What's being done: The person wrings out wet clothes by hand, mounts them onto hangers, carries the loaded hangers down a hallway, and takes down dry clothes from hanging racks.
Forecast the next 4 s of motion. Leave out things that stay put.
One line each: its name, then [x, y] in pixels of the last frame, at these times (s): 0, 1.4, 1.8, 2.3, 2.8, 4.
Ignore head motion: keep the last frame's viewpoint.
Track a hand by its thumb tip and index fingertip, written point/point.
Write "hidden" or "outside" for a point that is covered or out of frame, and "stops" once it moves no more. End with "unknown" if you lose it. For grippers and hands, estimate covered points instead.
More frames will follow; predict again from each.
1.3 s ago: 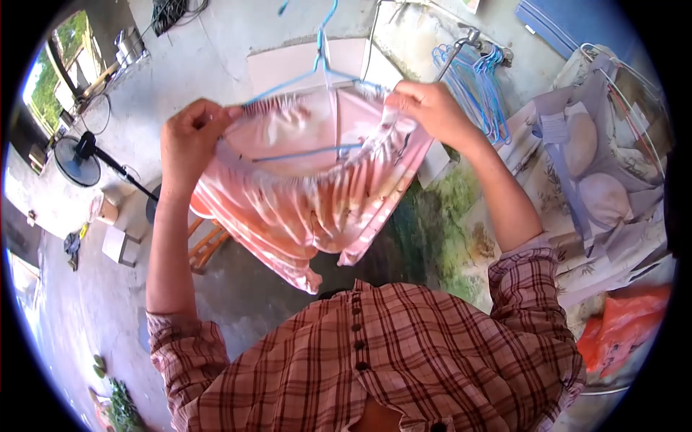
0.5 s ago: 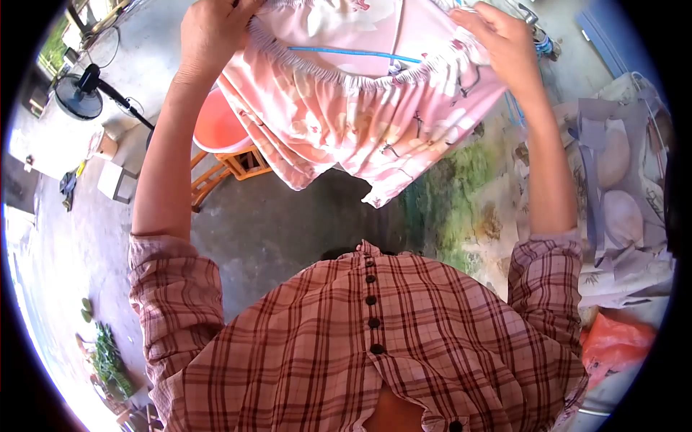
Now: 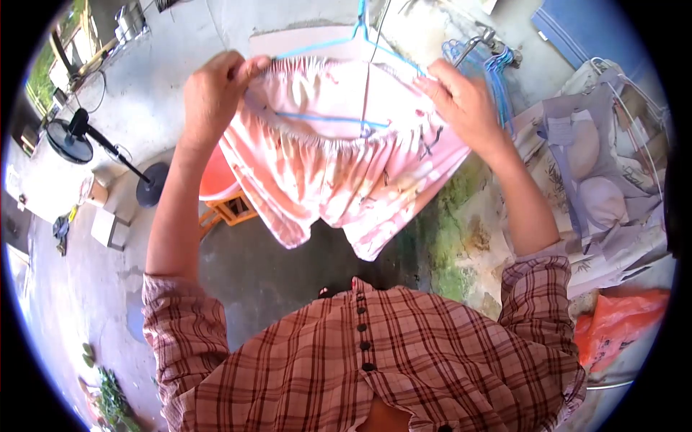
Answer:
pink floral shorts on blue hanger: [341, 151] [519, 239] [516, 260] [511, 279] [568, 283] [502, 328]
bunch of hangers with lilac bra and floral shirt: [584, 184] [576, 166] [576, 161] [592, 149] [550, 169] [488, 268]
left hand: [265, 64]/[238, 76] [515, 65]/[519, 95] [522, 87]/[524, 117] [539, 103]/[537, 133] [624, 138]/[618, 122] [579, 232]/[574, 170]

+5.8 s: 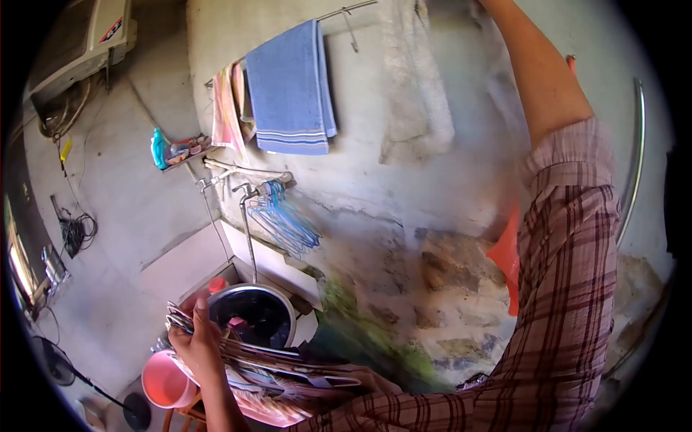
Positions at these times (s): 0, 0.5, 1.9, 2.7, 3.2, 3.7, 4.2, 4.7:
bunch of hangers with lilac bra and floral shirt: [287, 373] [278, 360] hidden hidden hidden hidden hidden hidden
white towel: [503, 76] [482, 105] hidden hidden hidden hidden hidden hidden

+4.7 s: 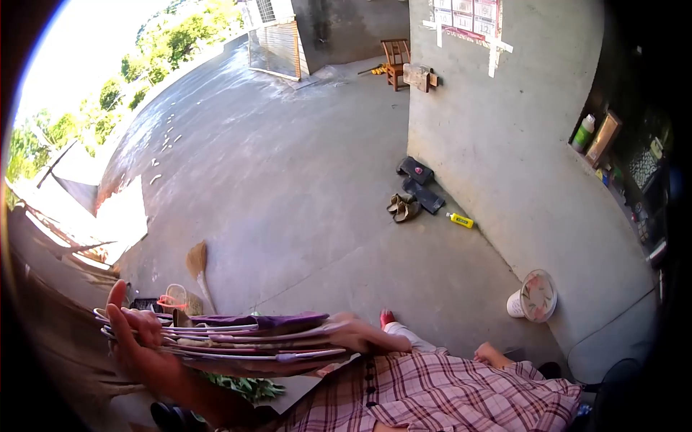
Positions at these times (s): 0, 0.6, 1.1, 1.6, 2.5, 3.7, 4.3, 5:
pink floral shorts on blue hanger: hidden hidden hidden [308, 37] [377, 8] [443, 6] [458, 7] [472, 9]
bunch of hangers with lilac bra and floral shirt: [249, 343] [256, 115] [280, 57] [313, 36] [381, 9] [446, 7] [460, 7] [473, 9]
purple underwear on white hanger: [265, 322] [260, 109] [285, 55] [318, 36] [384, 9] [448, 7] [462, 7] [475, 10]
left hand: [105, 306]/[117, 284] [192, 75]/[191, 76] [245, 32]/[244, 34] [292, 15]/[291, 16] outside/[376, 0] [442, 0]/[443, 1] outside [468, 2]/[468, 2]
right hand: [470, 353]/[469, 359] [392, 191]/[392, 194] [385, 180]/[385, 183] [379, 123]/[378, 126] [404, 95]/[403, 96] [460, 68]/[459, 68] [480, 47]/[480, 47] [490, 52]/[490, 53]

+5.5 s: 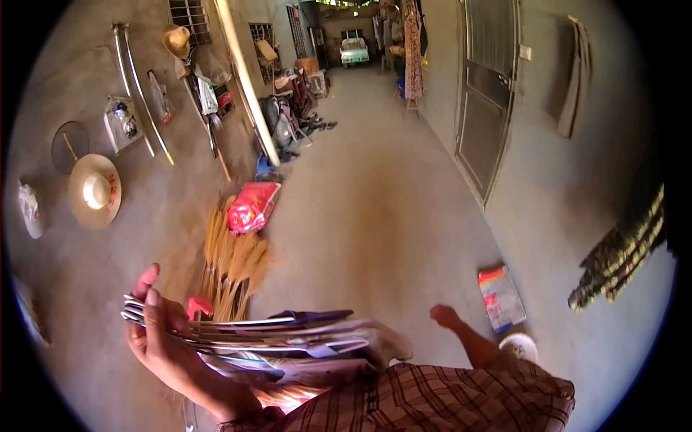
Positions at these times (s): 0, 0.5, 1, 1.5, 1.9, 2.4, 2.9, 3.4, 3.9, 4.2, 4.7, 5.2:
pink floral shorts on blue hanger: [283, 395] [300, 136] [318, 92] [328, 67] [338, 59] [339, 53] [346, 51] [347, 50] [350, 48] [350, 46] [350, 45] hidden
bunch of hangers with lilac bra and floral shirt: [287, 343] [306, 127] [320, 88] [332, 66] [342, 58] [343, 53] [349, 51] [350, 50] [352, 48] [352, 46] stops
purple underwear on white hanger: [303, 318] [315, 122] [326, 86] [337, 65] [345, 57] [345, 53] [351, 50] [351, 49] [353, 47] [353, 46] [353, 45] hidden
left hand: [145, 291]/[150, 271] [265, 100]/[265, 99] [293, 70]/[293, 70] [319, 56]/[319, 56] [329, 49]/[329, 49] [334, 48]/[334, 48] [341, 45]/[341, 46] [342, 45]/[342, 45] [346, 44]/[346, 44] [345, 42]/[344, 42] [346, 41]/[346, 41] [352, 40]/[353, 40]
right hand: [434, 319]/[434, 317] [443, 288]/[456, 289] [380, 146]/[386, 145] [402, 164]/[405, 167] [394, 126]/[395, 127] [376, 105]/[377, 107] [387, 99]/[387, 99] [372, 75]/[372, 76] [381, 78]/[382, 79] [380, 67]/[379, 67] [369, 50]/[370, 50] [375, 39]/[375, 38]

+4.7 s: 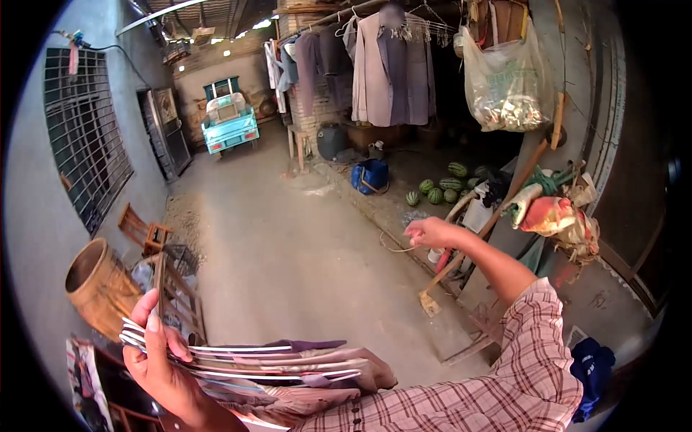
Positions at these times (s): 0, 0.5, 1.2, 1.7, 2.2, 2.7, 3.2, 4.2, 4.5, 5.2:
pink floral shorts on blue hanger: [259, 410] hidden hidden hidden [317, 99] [308, 94] [308, 94] [309, 93] [316, 92] [325, 94]
bunch of hangers with lilac bra and floral shirt: [287, 369] [273, 183] [292, 123] [311, 107] [323, 97] [314, 93] [302, 93] [314, 90] [322, 90] [330, 92]
purple underwear on white hanger: [297, 347] hidden hidden hidden [328, 97] [319, 93] [306, 94] [319, 87] [331, 87] [360, 54]
white underwear on pink hanger: hidden hidden hidden hidden hidden hidden hidden [322, 90] [328, 89] [336, 92]
bunch of light and blue-grey shirts on hangers: [389, 70] [389, 70] [375, 70] [381, 74] [390, 73] [358, 68] [334, 70] [327, 75] stops
dark grey shorts on hanger: [333, 56] [333, 56] [333, 56] [333, 56] [333, 56] [333, 56] [315, 52] [313, 67] stops
left hand: [148, 318]/[150, 294] [226, 150]/[227, 146] [268, 105]/[267, 103] [295, 93]/[295, 93] [309, 85]/[309, 84] [302, 83]/[302, 82] [291, 85]/[292, 84] [310, 78]/[313, 78] [320, 77]/[323, 77] [330, 78]/[334, 79]
right hand: [413, 243]/[409, 233] [374, 110]/[376, 102] [349, 35]/[361, 31] [352, 23]/[366, 17] [360, 20]/[364, 18] [336, 31]/[339, 29] [322, 33]/[321, 27] [325, 92]/[327, 94] [337, 84]/[339, 86] [364, 40]/[368, 41]

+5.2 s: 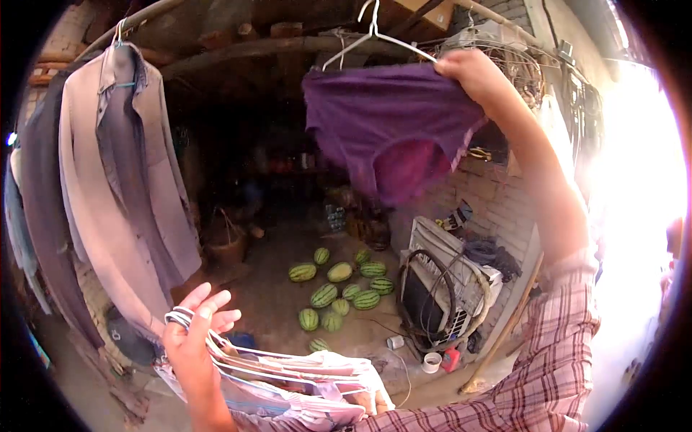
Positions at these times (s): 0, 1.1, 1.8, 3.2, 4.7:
pink floral shorts on blue hanger: [276, 408] [234, 410] [230, 409] [222, 407] [230, 415]
bunch of hangers with lilac bra and floral shirt: [292, 383] [245, 388] [246, 387] [241, 384] [256, 390]
purple underwear on white hanger: [391, 127] [386, 100] stops
white underwear on pink hanger: [335, 365] [277, 370] [285, 337] [287, 124] [287, 124]
pale pink blouse on white hanger: [362, 387] [278, 386] [271, 383] [255, 376] [328, 338]
left hand: [204, 305]/[206, 289] [184, 330]/[185, 317] [179, 325]/[180, 306] stops
right hand: [435, 66]/[444, 77] [269, 150]/[278, 143] [299, 306]/[303, 314] [233, 231]/[237, 226] [388, 258]/[400, 253]

